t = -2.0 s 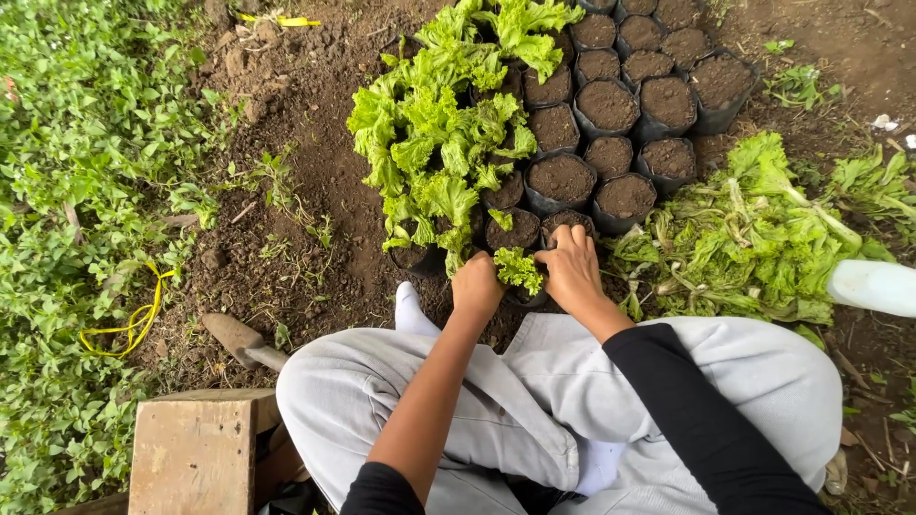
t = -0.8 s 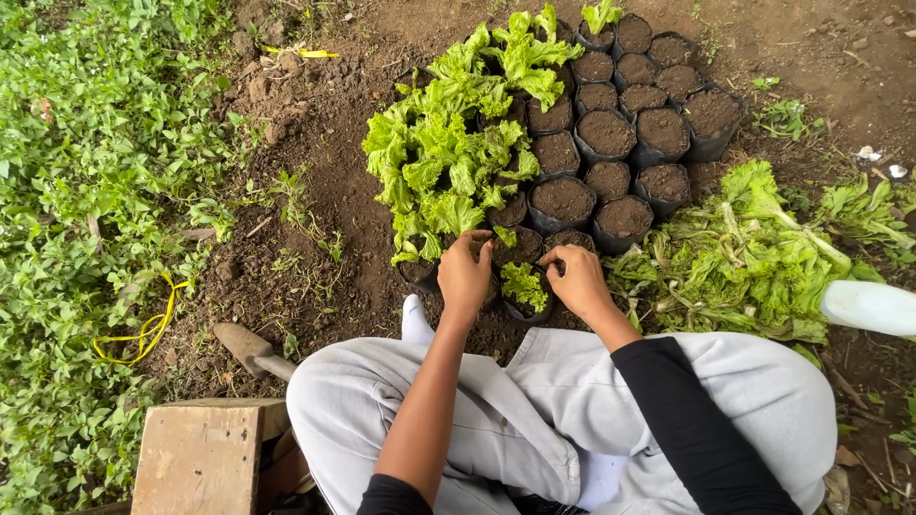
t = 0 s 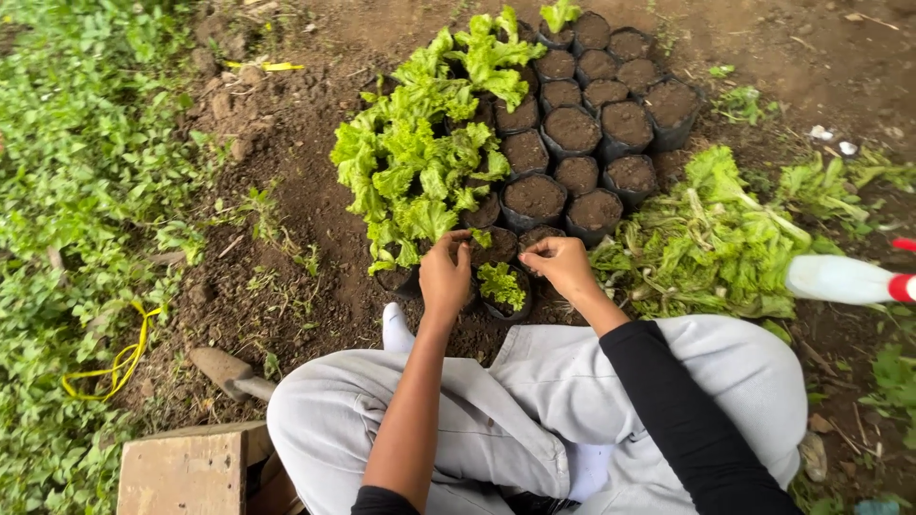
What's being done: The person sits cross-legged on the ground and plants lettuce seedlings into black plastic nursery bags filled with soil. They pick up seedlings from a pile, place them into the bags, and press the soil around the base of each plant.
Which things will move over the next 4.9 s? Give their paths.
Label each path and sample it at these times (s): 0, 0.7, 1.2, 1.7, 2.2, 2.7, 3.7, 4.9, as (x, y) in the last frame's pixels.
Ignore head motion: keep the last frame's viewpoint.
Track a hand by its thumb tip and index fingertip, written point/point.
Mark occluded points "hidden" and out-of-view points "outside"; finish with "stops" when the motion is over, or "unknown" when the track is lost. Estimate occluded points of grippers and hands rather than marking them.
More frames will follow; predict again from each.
green lettuce seedling with pale stem: hidden hidden hidden hidden hidden (696, 244) (734, 228) (764, 201)
right hand: (526, 254)/(526, 252) (735, 216)/(742, 235) (716, 241)/(730, 235) (637, 280)/(631, 277) (631, 290)/(634, 285) (737, 217)/(744, 218) (738, 245)/(740, 245) (729, 229)/(751, 235)

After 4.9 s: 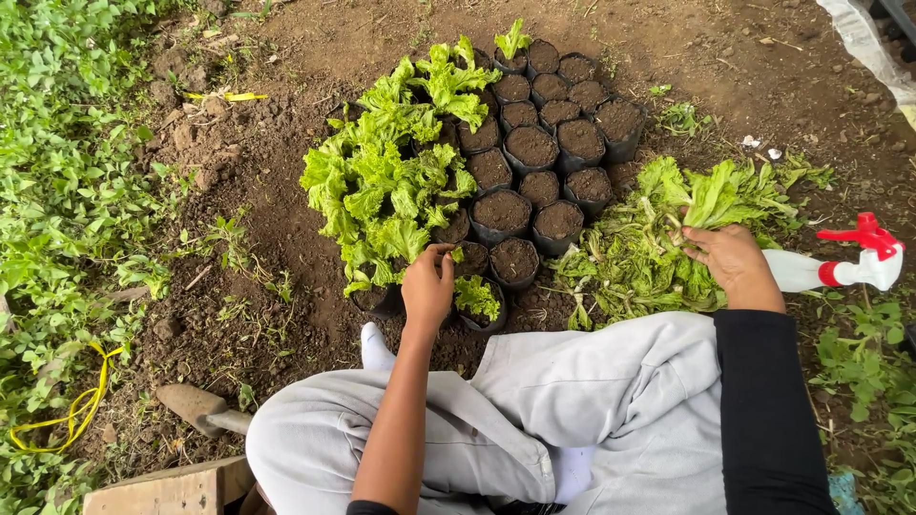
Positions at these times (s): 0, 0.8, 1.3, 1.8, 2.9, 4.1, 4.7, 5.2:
green lettuce seedling with pale stem: (708, 203) (679, 219) (670, 215) (668, 217) (715, 198) (647, 195) (565, 169) (525, 135)
left hand: (446, 255)/(452, 251) (446, 255)/(452, 253) (450, 255)/(457, 250) (533, 270)/(551, 262) (639, 289)/(632, 297) (596, 210)/(600, 213) (521, 204)/(528, 214) (493, 185)/(482, 171)
right hand: (682, 230)/(700, 234) (666, 246)/(697, 244) (660, 243)/(680, 243) (658, 244)/(688, 245) (696, 207)/(713, 214) (598, 215)/(586, 217) (537, 176)/(549, 199) (504, 153)/(515, 148)

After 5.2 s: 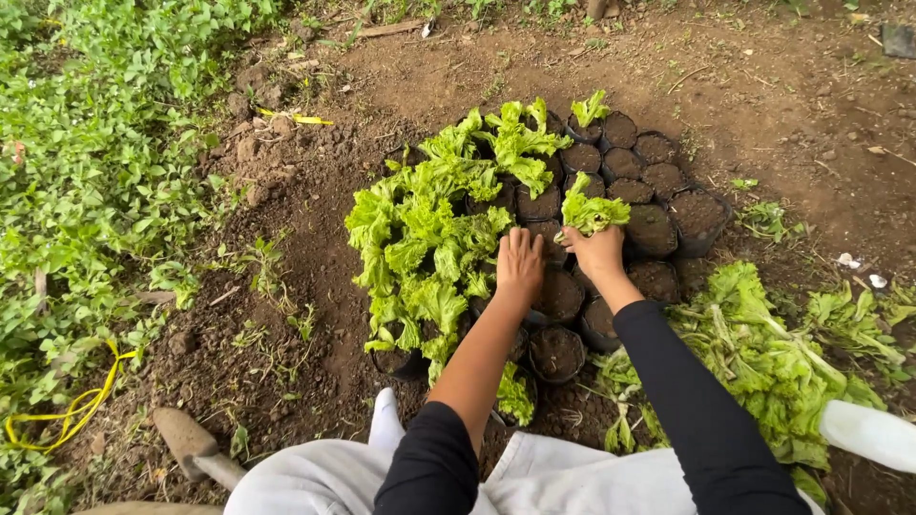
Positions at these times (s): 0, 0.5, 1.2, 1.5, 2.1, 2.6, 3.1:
green lettuce seedling with pale stem: (590, 213) (567, 213) (541, 224) (540, 223) (542, 230) (543, 238) (543, 238)
left hand: (545, 260)/(536, 241) (548, 263)/(530, 251) (545, 277)/(533, 260) (546, 278)/(534, 260) (543, 283)/(532, 268) (493, 319)/(490, 300) (483, 342)/(486, 321)
right hand: (564, 228)/(577, 224) (550, 224)/(565, 224) (542, 240)/(559, 230) (545, 243)/(561, 232) (567, 250)/(574, 256) (562, 266)/(563, 262) (684, 294)/(680, 282)

